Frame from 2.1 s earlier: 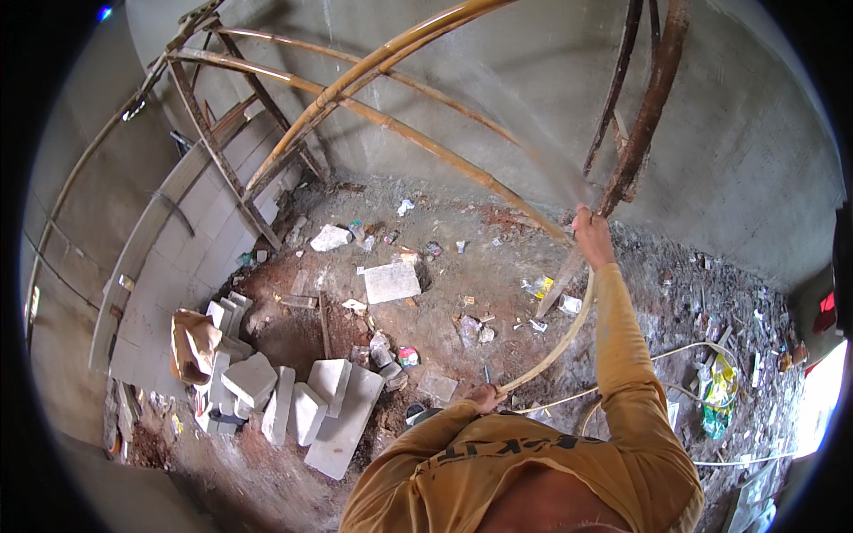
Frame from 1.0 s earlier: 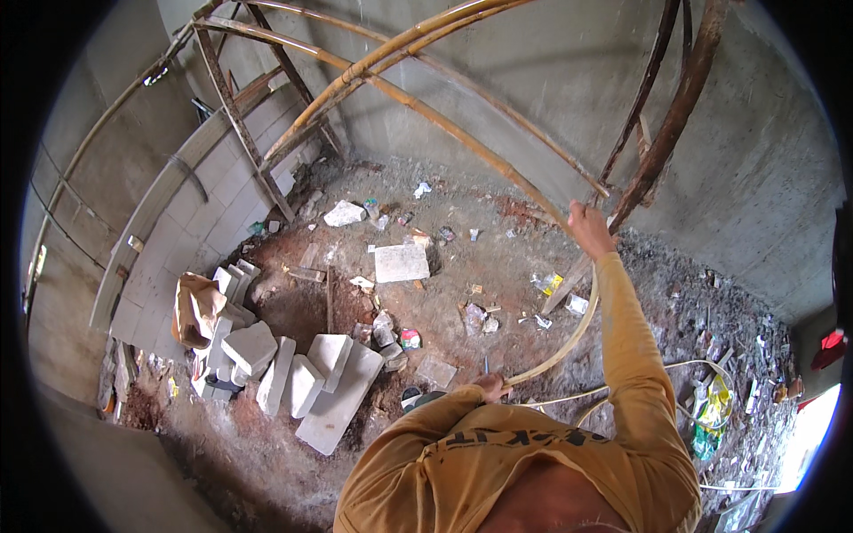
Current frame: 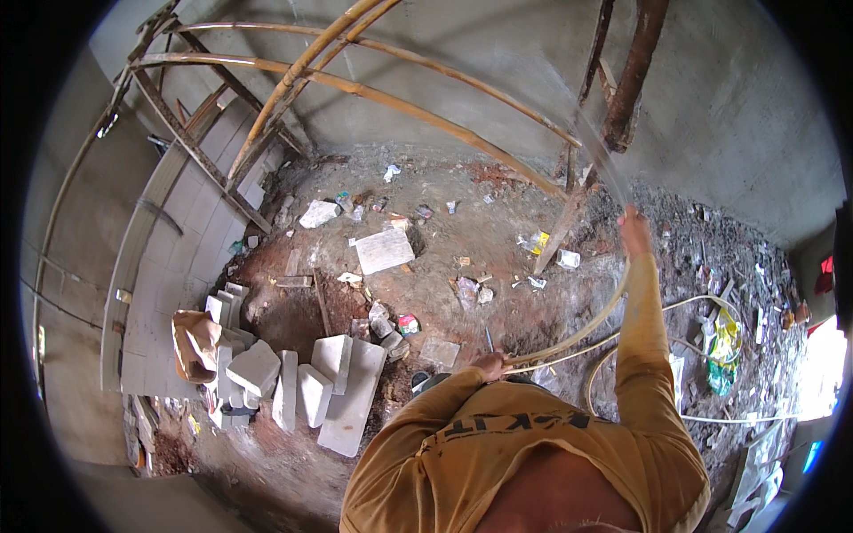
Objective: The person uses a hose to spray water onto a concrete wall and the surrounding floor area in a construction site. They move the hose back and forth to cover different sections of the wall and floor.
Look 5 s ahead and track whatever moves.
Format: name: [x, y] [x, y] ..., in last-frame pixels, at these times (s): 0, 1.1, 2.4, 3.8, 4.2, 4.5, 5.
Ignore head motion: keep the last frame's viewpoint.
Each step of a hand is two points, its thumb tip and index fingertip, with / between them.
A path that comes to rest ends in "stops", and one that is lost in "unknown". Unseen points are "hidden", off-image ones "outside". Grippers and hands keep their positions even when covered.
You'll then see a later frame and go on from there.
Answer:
beige water hose: [590, 328] [546, 320] [437, 295] [420, 268] [428, 266] [444, 273] [472, 295]
left hand: [511, 369]/[505, 365] [476, 371]/[470, 368] [449, 365]/[445, 368] [443, 343]/[442, 342] [446, 342]/[443, 343] [450, 349]/[448, 350] [454, 361]/[452, 358]
right hand: [626, 206]/[623, 221] [560, 194]/[561, 213] [354, 167]/[369, 177] [335, 129]/[351, 145] [358, 119]/[368, 139] [394, 122]/[400, 141] [473, 143]/[471, 157]

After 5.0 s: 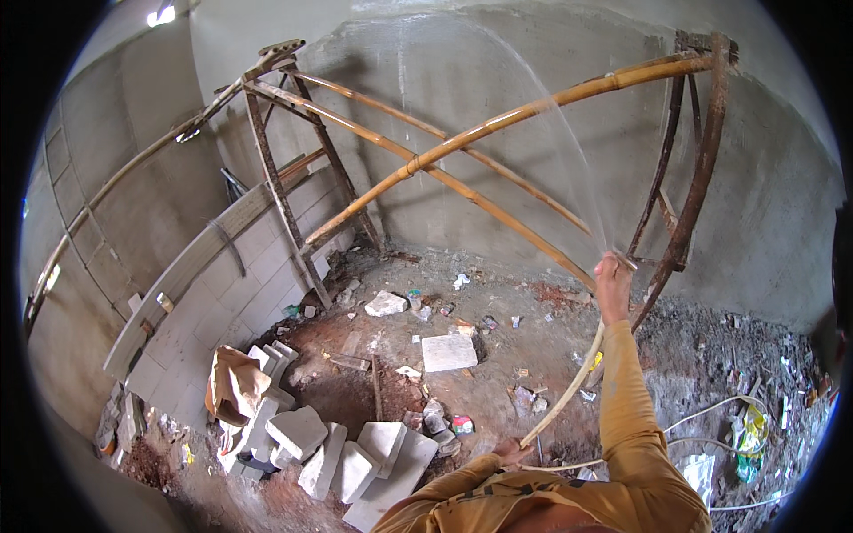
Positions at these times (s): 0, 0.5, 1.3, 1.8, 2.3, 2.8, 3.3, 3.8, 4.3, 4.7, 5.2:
beige water hose: [576, 384] [584, 393] [551, 377] [544, 374] [545, 376] [537, 373] [542, 378] [542, 373] [538, 371] [541, 374] [549, 378]
right hand: [609, 259]/[601, 270] [628, 272]/[618, 285] [545, 250]/[541, 265] [524, 244]/[522, 258] [525, 245]/[524, 263] [511, 239]/[509, 257] [520, 248]/[519, 265] [521, 243]/[520, 259] [514, 241]/[512, 258] [522, 244]/[521, 260] [542, 250]/[539, 267]

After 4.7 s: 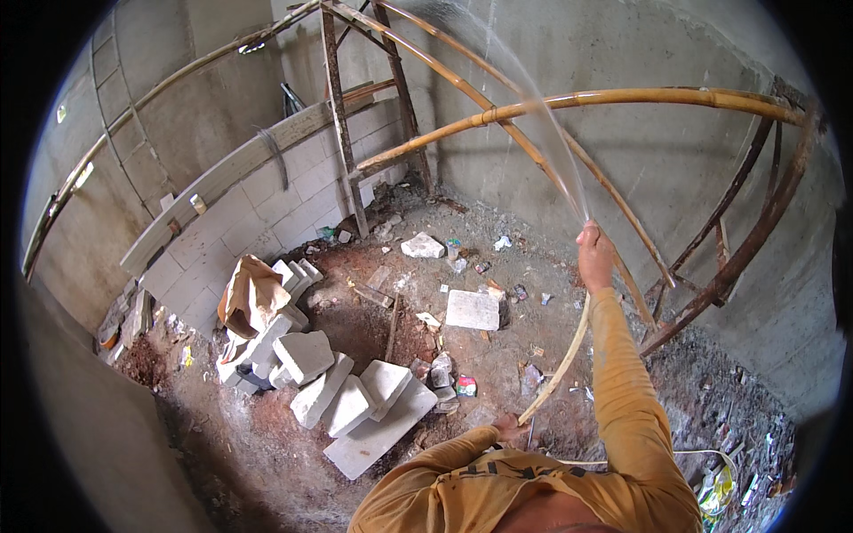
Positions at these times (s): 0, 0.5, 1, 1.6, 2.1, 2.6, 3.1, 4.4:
beige water hose: [566, 361] [573, 367] [577, 371] [584, 382] [592, 394] [586, 400] [594, 412] [639, 436]
left hand: [532, 428]/[523, 430] [529, 433]/[523, 431] [528, 434]/[521, 431] [523, 438]/[518, 434] [521, 440]/[515, 437] [518, 441]/[512, 439] [520, 444]/[512, 441] [559, 458]/[545, 453]
right hand: [592, 224]/[584, 240] [608, 237]/[599, 253] [630, 251]/[620, 263] [649, 275]/[645, 281] [681, 298]/[665, 307] [670, 308]/[666, 310] [699, 333]/[684, 340] [735, 375]/[720, 380]

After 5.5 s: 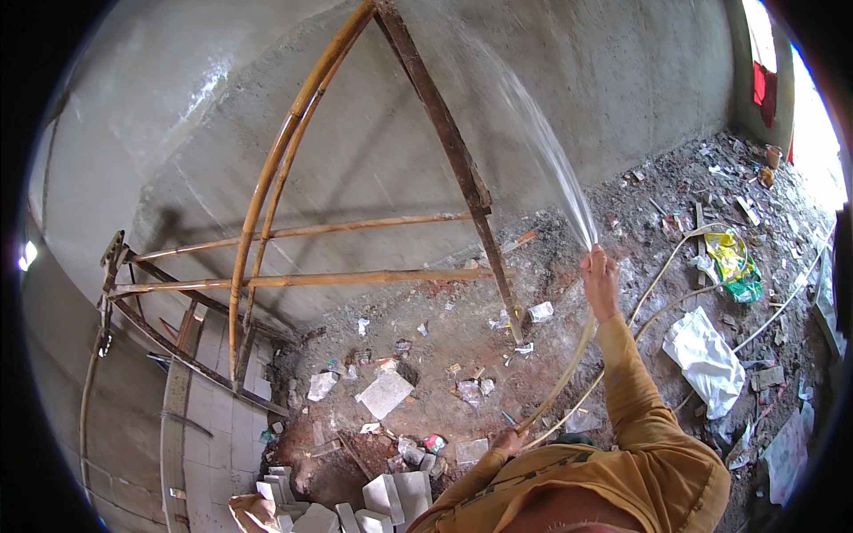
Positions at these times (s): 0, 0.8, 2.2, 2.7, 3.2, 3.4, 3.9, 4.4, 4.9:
beige water hose: [569, 370] [587, 378] [525, 430] [526, 425] [538, 422] [547, 424] [504, 426] [485, 425] [475, 422]
left hand: [529, 432]/[523, 430] [537, 439]/[531, 437] [501, 477]/[499, 472] [500, 475]/[499, 471] [504, 474]/[503, 470] [504, 475]/[503, 470] [503, 478]/[502, 480] [498, 481]/[500, 479] [498, 475]/[500, 472]
right hand: [599, 249]/[586, 269] [609, 259]/[600, 280] [474, 338]/[480, 346] [465, 332]/[476, 343] [498, 317]/[507, 332] [523, 317]/[526, 332] [429, 348]/[439, 352] [402, 356]/[411, 363] [377, 358]/[392, 370]

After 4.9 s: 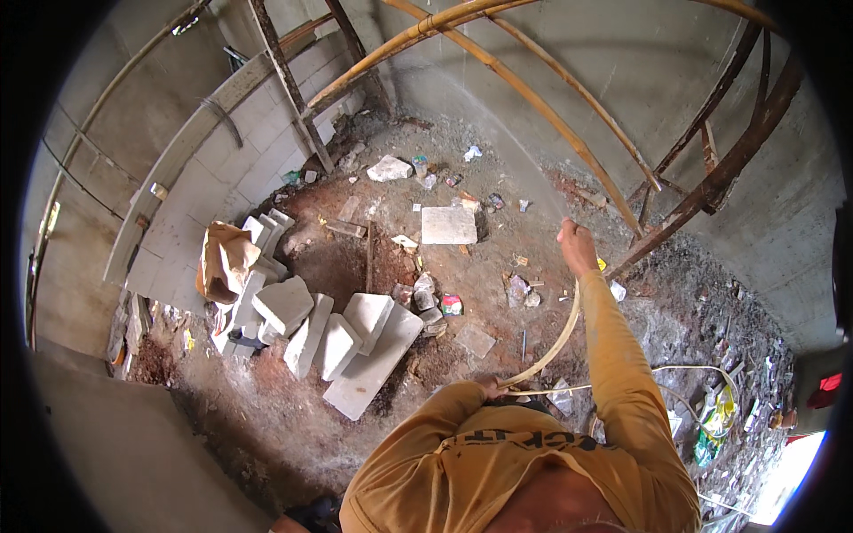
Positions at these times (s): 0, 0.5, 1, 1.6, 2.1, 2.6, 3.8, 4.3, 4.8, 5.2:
beige water hose: [560, 342] [576, 370] [588, 385] [645, 412] [673, 420] [674, 433] [714, 385] [728, 396] [717, 409] [718, 407]
left hand: [506, 393]/[505, 389] [500, 399]/[498, 396] [508, 394]/[501, 390] [563, 387]/[561, 382] [598, 394]/[596, 382] [605, 409]/[602, 403] [655, 369]/[648, 364] [676, 380]/[670, 375] [670, 400]/[664, 395] [666, 401]/[661, 396]
right hand: [569, 220]/[562, 240] [620, 273]/[612, 286] [662, 304]/[650, 312] [743, 395]/[727, 395] [752, 399]/[757, 400] [750, 405]/[743, 407] [781, 376]/[772, 374] [788, 383]/[781, 383] [769, 376]/[760, 380] [773, 368]/[764, 372]

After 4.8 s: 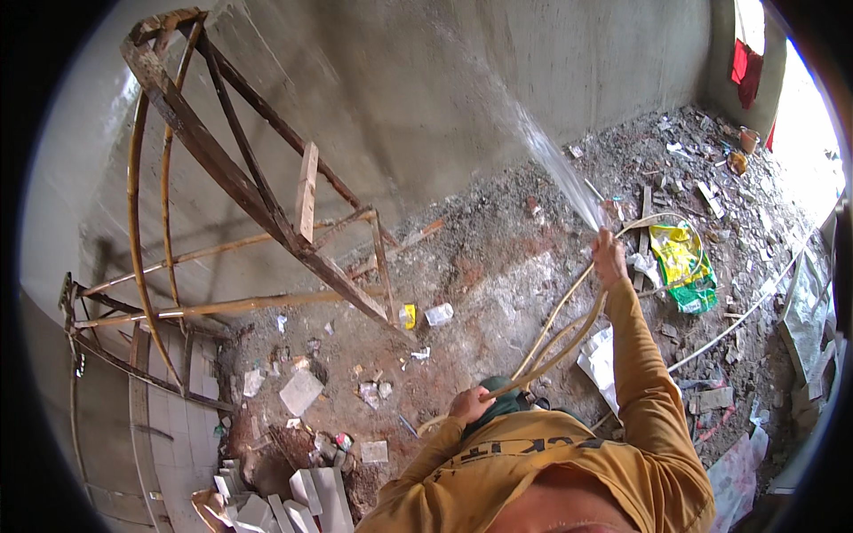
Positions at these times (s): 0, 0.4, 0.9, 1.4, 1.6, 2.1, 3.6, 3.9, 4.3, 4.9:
beige water hose: [564, 352] [557, 353] [550, 359] [571, 367] [570, 375] [566, 371] [628, 207] [626, 198] [650, 181] [686, 169]
left hand: [494, 399]/[487, 397] [490, 403]/[484, 401] [486, 418]/[480, 416] [489, 406]/[482, 402] [491, 406]/[485, 403] [492, 403]/[486, 400] [570, 259]/[563, 260] [571, 251]/[564, 252] [598, 230]/[591, 231] [644, 216]/[635, 217]
right hand: [603, 230]/[595, 251] [585, 226]/[578, 248] [563, 243]/[558, 264] [628, 271]/[617, 286] [627, 272]/[617, 289] [625, 259]/[614, 275] [664, 111]/[655, 126] [666, 108]/[656, 119] [690, 104]/[682, 113] [705, 98]/[701, 108]

